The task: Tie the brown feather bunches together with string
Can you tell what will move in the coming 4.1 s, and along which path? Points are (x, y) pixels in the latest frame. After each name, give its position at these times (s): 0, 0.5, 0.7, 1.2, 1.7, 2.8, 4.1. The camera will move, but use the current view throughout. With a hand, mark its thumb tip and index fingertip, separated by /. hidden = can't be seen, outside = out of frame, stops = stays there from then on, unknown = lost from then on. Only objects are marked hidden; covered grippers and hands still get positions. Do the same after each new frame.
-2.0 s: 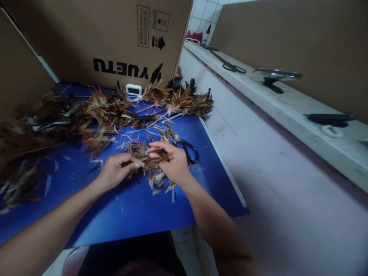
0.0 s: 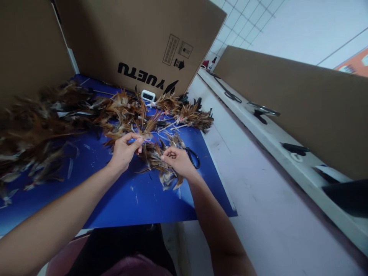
brown feather bunch: (146, 130) (149, 133) (150, 134) (154, 139) (161, 148) (159, 146) (164, 151)
slender brown feather: (163, 149) (164, 145) (166, 144) (179, 142) (172, 148) hidden hidden
left hand: (145, 140)/(141, 142) (148, 143)/(144, 145) (149, 144)/(145, 146) (153, 148)/(148, 150) (156, 154)/(152, 157) (157, 152)/(153, 154) (158, 154)/(156, 159)
right hand: (161, 157)/(164, 158) (163, 151)/(166, 152) (167, 147)/(166, 152) (174, 147)/(174, 146) (171, 150)/(173, 151) (165, 154)/(167, 153) (169, 152)/(166, 153)

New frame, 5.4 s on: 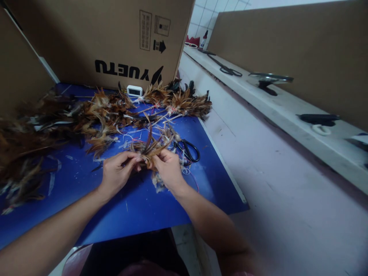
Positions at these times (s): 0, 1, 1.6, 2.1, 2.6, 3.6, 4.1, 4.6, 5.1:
brown feather bunch: (148, 154) (131, 136) (108, 128) (101, 125) (108, 128) (117, 131) (132, 140) (141, 151) (141, 156)
left hand: (140, 158)/(140, 160) (131, 146)/(130, 149) (116, 137)/(114, 142) (108, 134)/(104, 137) (117, 135)/(114, 141) (123, 140)/(120, 145) (135, 150)/(132, 153) (143, 158)/(139, 161) (146, 161)/(139, 164)
right hand: (149, 155)/(150, 159) (156, 150)/(155, 142) (41, 211)/(55, 177) outside (115, 163)/(108, 158) (152, 178)/(150, 182) (147, 148)/(148, 142) (151, 154)/(141, 155) (146, 158)/(141, 155)

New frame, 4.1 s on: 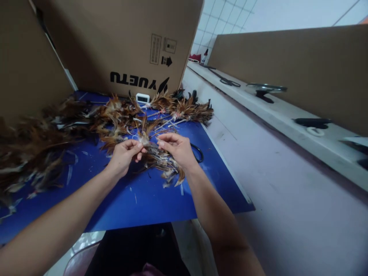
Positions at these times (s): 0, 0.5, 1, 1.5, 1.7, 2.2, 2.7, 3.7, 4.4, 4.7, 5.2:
brown feather bunch: (144, 136) (151, 147) (151, 151) (149, 150) (149, 150) (149, 151) (150, 150) (139, 133) (144, 134) stops
orange-brown feather: hidden hidden hidden hidden hidden hidden hidden hidden (181, 166) (181, 154) (169, 137)
left hand: (146, 145)/(142, 149) (153, 153)/(148, 156) (155, 157)/(148, 160) (155, 158)/(149, 162) (156, 159)/(149, 163) (154, 158)/(148, 163) (156, 160)/(149, 163) (145, 147)/(137, 147) (146, 149)/(140, 146) (146, 148)/(140, 146) (144, 146)/(139, 148)
right hand: (158, 143)/(158, 139) (161, 148)/(152, 149) (156, 152)/(151, 150) (153, 153)/(149, 152) (153, 154)/(149, 154) (152, 155)/(150, 155) (151, 156)/(148, 157) (177, 133)/(174, 132) (185, 174)/(180, 175) (185, 157)/(184, 158) (175, 134)/(178, 137)

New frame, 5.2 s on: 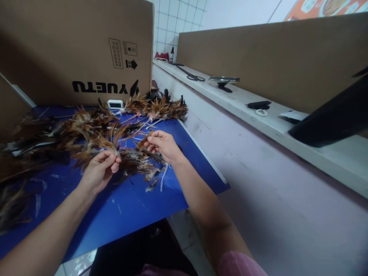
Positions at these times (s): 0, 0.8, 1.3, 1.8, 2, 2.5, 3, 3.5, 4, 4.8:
brown feather bunch: (114, 143) (115, 144) (115, 144) (115, 145) (115, 145) (118, 147) (121, 149) (123, 151) (126, 151) (127, 152)
orange-brown feather: (142, 143) (134, 177) stops
small grey-brown feather: hidden hidden (154, 177) (149, 177) (148, 178) (134, 159) (127, 153) (127, 155) hidden hidden
left hand: (118, 157)/(113, 160) (120, 158)/(114, 158) (120, 157)/(114, 158) (120, 157)/(114, 159) (119, 157)/(114, 158) (121, 158)/(117, 161) (124, 161)/(120, 161) (127, 160)/(122, 161) (128, 162)/(123, 161) (128, 160)/(126, 162)
right hand: (146, 138)/(151, 140) (160, 179)/(158, 177) (158, 176)/(159, 179) (151, 179)/(151, 176) (155, 183)/(150, 180) (141, 159)/(139, 160) (135, 150)/(128, 153) (130, 156)/(128, 154) (126, 160)/(128, 161) (130, 157)/(130, 158)

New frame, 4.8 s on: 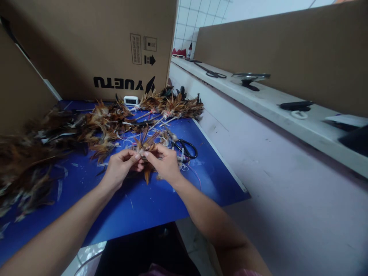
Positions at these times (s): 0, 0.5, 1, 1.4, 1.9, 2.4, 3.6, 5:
brown feather bunch: (142, 147) (141, 147) (143, 147) (142, 146) (133, 141) (143, 148) (147, 151) (147, 148)
left hand: (144, 155)/(140, 157) (144, 155)/(140, 158) (145, 156)/(141, 158) (144, 156)/(141, 158) (138, 152)/(133, 153) (142, 157)/(139, 161) (145, 165)/(144, 166) (144, 160)/(142, 162)
right hand: (145, 153)/(145, 154) (144, 154)/(144, 157) (142, 155)/(142, 157) (142, 156)/(142, 158) (150, 150)/(149, 149) (139, 159)/(142, 162) (143, 162)/(145, 164) (149, 150)/(153, 153)

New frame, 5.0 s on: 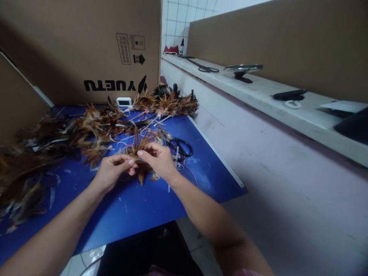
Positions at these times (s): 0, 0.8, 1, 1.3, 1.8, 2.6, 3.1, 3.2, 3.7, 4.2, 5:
brown feather bunch: (137, 150) (135, 148) (138, 149) (139, 149) (135, 148) (118, 142) (116, 144) (117, 147) (118, 148) (122, 149) (121, 149)
narrow dark brown feather: hidden hidden hidden hidden hidden hidden hidden hidden (155, 167) (159, 162) (146, 150)
left hand: (135, 162)/(134, 164) (134, 160)/(132, 160) (134, 160)/(134, 162) (134, 159)/(133, 162) (132, 159)/(132, 163) (118, 151)/(114, 156) (115, 155)/(112, 159) (116, 156)/(113, 160) (117, 157)/(115, 161) (120, 158)/(118, 162) (119, 158)/(117, 162)
right hand: (138, 152)/(143, 154) (139, 155)/(141, 155) (138, 151)/(142, 154) (139, 152)/(141, 155) (137, 155)/(139, 156) (151, 150)/(151, 150) (160, 171)/(156, 172) (156, 171)/(154, 170) (159, 169)/(156, 172) (162, 165)/(160, 165) (148, 160)/(148, 152)

